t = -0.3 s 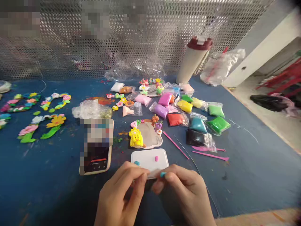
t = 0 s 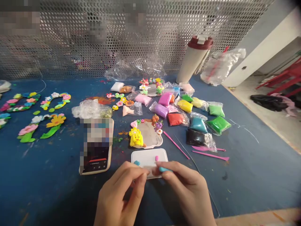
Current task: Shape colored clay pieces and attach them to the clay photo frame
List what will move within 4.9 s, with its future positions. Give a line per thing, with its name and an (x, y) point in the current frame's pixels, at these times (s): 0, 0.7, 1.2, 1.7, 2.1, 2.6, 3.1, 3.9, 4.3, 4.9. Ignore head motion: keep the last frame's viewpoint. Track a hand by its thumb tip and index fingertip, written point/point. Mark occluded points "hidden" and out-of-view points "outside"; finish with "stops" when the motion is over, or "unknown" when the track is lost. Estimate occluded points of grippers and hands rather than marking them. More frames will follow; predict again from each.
small teal clay piece: (163, 169) (163, 172) (171, 174) (164, 175) (163, 173) (160, 173) (158, 174) (154, 176) (154, 181) (154, 182)
left hand: (142, 177)/(149, 182) (142, 177)/(149, 182) (142, 177)/(150, 181) (142, 177)/(150, 181) (142, 177)/(150, 180) (142, 179)/(151, 183) (150, 181)/(158, 178) (144, 178)/(152, 177) (147, 180)/(148, 185) (150, 185)/(152, 181)
right hand: (161, 169)/(154, 180) (159, 175)/(155, 171) (161, 170)/(161, 185) (155, 174)/(153, 182) (156, 172)/(152, 177) (156, 172)/(154, 179) (153, 179)/(162, 208) (154, 177)/(155, 175) (163, 175)/(156, 182) (177, 164)/(162, 166)

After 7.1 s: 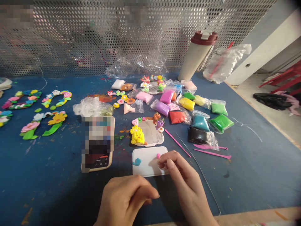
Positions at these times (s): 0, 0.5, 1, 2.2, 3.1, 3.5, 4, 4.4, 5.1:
small teal clay piece: (147, 175) (146, 173) (155, 175) (153, 174) (154, 175) (158, 167) (154, 174) (157, 171) (156, 170)
left hand: (156, 183)/(154, 193) (142, 171)/(156, 185) (159, 180)/(161, 177) (144, 174)/(151, 181) (154, 179)/(156, 177) (130, 165)/(143, 180) (134, 164)/(144, 176) (150, 170)/(155, 168) (155, 174)/(158, 176)
right hand: (168, 160)/(161, 169) (162, 169)/(154, 166) (156, 176)/(154, 176) (171, 159)/(157, 162) (156, 174)/(153, 174) (159, 169)/(155, 169) (155, 173)/(154, 182) (155, 173)/(152, 173) (160, 169)/(157, 170)

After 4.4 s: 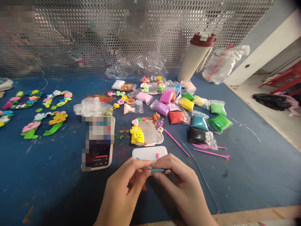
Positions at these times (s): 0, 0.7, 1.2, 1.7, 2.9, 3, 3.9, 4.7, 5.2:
small teal clay piece: (157, 170) (155, 169) (148, 165) (146, 163) (147, 165) (146, 164) (145, 164) (147, 169) (149, 169)
left hand: (149, 169)/(154, 167) (154, 172)/(158, 175) (147, 166)/(151, 170) (145, 164)/(150, 167) (146, 166)/(151, 170) (146, 164)/(151, 167) (144, 163)/(148, 166) (148, 167)/(151, 174) (146, 166)/(148, 185)
right hand: (154, 171)/(151, 172) (160, 168)/(156, 169) (158, 171)/(152, 164) (161, 170)/(151, 165) (163, 171)/(152, 170) (162, 173)/(150, 170) (158, 176)/(146, 172) (153, 172)/(148, 169) (153, 173)/(148, 163)

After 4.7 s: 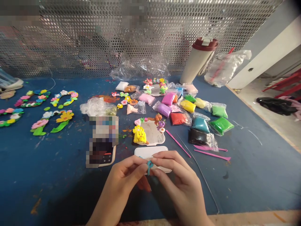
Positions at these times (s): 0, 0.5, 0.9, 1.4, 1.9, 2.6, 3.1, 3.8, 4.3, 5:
small teal clay piece: (150, 165) (151, 166) (152, 171) (154, 174) (150, 173) (150, 173) (148, 168) (147, 168) (146, 169) (148, 119)
left hand: (150, 164)/(153, 171) (149, 162)/(150, 180) (152, 167)/(152, 179) (152, 168)/(152, 180) (150, 164)/(151, 174) (151, 164)/(150, 179) (150, 164)/(148, 182) (150, 165)/(148, 183) (149, 162)/(148, 183) (141, 160)/(146, 178)
right hand: (155, 168)/(150, 165) (155, 169)/(151, 159) (151, 175)/(151, 168) (158, 174)/(150, 172) (153, 175)/(150, 175) (155, 175)/(146, 170) (153, 169)/(148, 166) (153, 168)/(148, 165) (154, 169)/(148, 166) (151, 115)/(147, 118)

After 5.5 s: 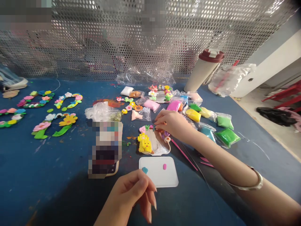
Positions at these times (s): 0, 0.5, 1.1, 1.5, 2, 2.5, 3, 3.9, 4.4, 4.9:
left hand: (152, 173)/(153, 196) (153, 173)/(153, 194) (152, 173)/(153, 195) (152, 172)/(153, 193) (152, 174)/(151, 196) (132, 174)/(140, 170) (156, 131)/(154, 126) (146, 123)/(152, 119) (142, 119)/(152, 124) (144, 118)/(151, 127)
right hand: (158, 124)/(154, 128) (158, 125)/(156, 128) (162, 124)/(152, 125) (160, 133)/(151, 134) (166, 127)/(154, 122) (163, 132)/(155, 129) (164, 134)/(155, 129) (177, 121)/(166, 117) (179, 120)/(172, 115) (176, 121)/(169, 117)

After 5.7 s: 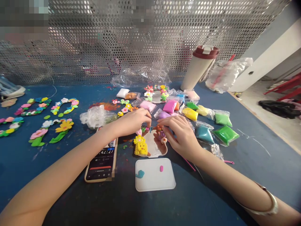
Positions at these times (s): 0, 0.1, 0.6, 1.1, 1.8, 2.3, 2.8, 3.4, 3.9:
left hand: (140, 121)/(148, 129) (141, 120)/(148, 128) (138, 125)/(141, 132) (142, 129)/(136, 134) (142, 129)/(137, 136) (137, 125)/(144, 129) (137, 126)/(143, 131) (137, 125)/(139, 130) (136, 125)/(143, 128)
right hand: (165, 127)/(159, 128) (164, 128)/(159, 129) (163, 131)/(158, 132) (161, 133)/(158, 135) (155, 131)/(152, 129) (147, 130)/(147, 129) (148, 129)/(146, 130) (147, 134)/(144, 135) (148, 135)/(142, 134)

